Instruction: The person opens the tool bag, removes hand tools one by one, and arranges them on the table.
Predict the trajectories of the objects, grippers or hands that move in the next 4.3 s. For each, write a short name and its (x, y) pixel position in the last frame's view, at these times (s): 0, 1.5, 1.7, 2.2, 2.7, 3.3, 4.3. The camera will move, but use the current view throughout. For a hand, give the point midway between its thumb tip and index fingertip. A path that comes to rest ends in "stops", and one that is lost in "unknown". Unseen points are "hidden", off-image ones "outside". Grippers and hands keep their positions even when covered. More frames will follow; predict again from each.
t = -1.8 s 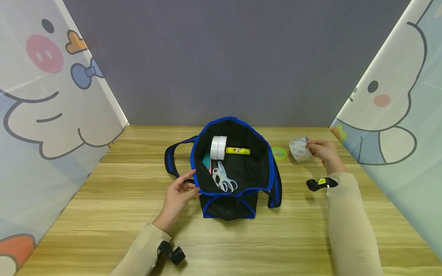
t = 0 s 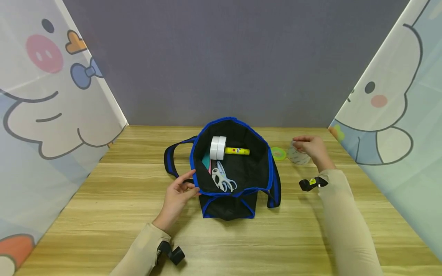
right hand: (296, 141) (240, 131) (235, 135) (226, 144) (222, 150) (221, 148) (232, 151)

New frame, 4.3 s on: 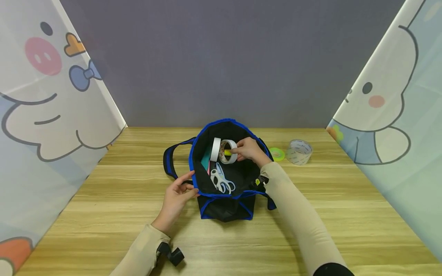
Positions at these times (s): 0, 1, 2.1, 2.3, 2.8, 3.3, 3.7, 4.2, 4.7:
white tape roll with red-printed core: (228, 152) (235, 140) (269, 127) (276, 127) (291, 128) (308, 130) (319, 133) (328, 141) (325, 150)
right hand: (231, 152) (244, 140) (280, 131) (285, 132) (300, 134) (317, 138) (327, 142) (335, 150) (332, 156)

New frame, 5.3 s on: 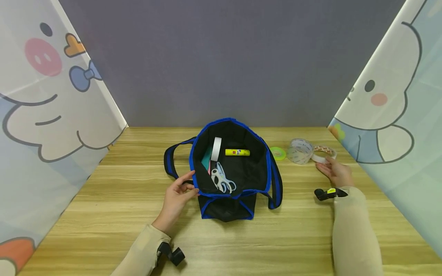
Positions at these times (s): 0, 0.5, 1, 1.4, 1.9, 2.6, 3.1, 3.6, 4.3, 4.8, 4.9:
right hand: (330, 159) (328, 159) (334, 150) (320, 139) (297, 127) (262, 124) (236, 130) (220, 142) (218, 147) (223, 149) (224, 149)

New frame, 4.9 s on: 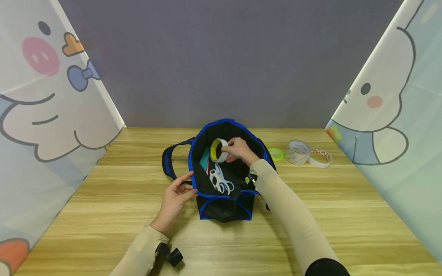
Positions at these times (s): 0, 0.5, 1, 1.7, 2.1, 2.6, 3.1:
white tape roll with yellow core: (219, 150) (221, 149) (224, 144) (236, 135) (249, 131) (272, 128) (295, 132)
right hand: (222, 150) (225, 147) (231, 142) (247, 134) (261, 131) (285, 131) (308, 137)

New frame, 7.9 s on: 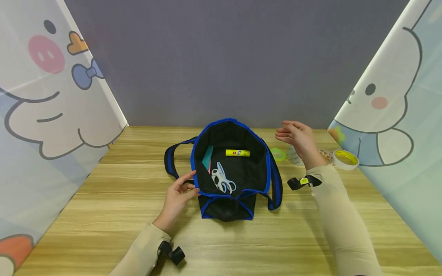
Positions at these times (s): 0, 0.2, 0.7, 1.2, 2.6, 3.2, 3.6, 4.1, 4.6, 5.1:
yellow glue stick: (238, 153) (238, 153) (238, 153) (238, 153) (239, 163) (237, 162) (234, 160) (236, 153) (243, 145) (256, 140)
right hand: (285, 122) (275, 121) (244, 127) (231, 140) (232, 165) (229, 159) (229, 153) (232, 146) (242, 137) (258, 132)

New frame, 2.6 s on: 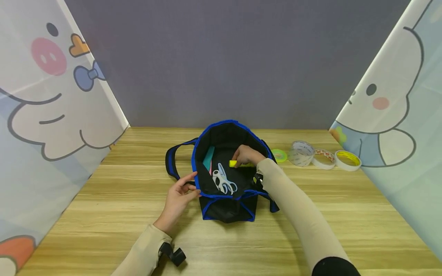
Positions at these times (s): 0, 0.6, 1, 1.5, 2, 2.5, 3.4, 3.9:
yellow glue stick: (240, 164) (238, 163) (235, 161) (237, 154) (244, 146) (257, 141) (289, 144) (297, 154)
right hand: (233, 166) (230, 160) (230, 154) (233, 147) (243, 138) (258, 133) (294, 136) (305, 146)

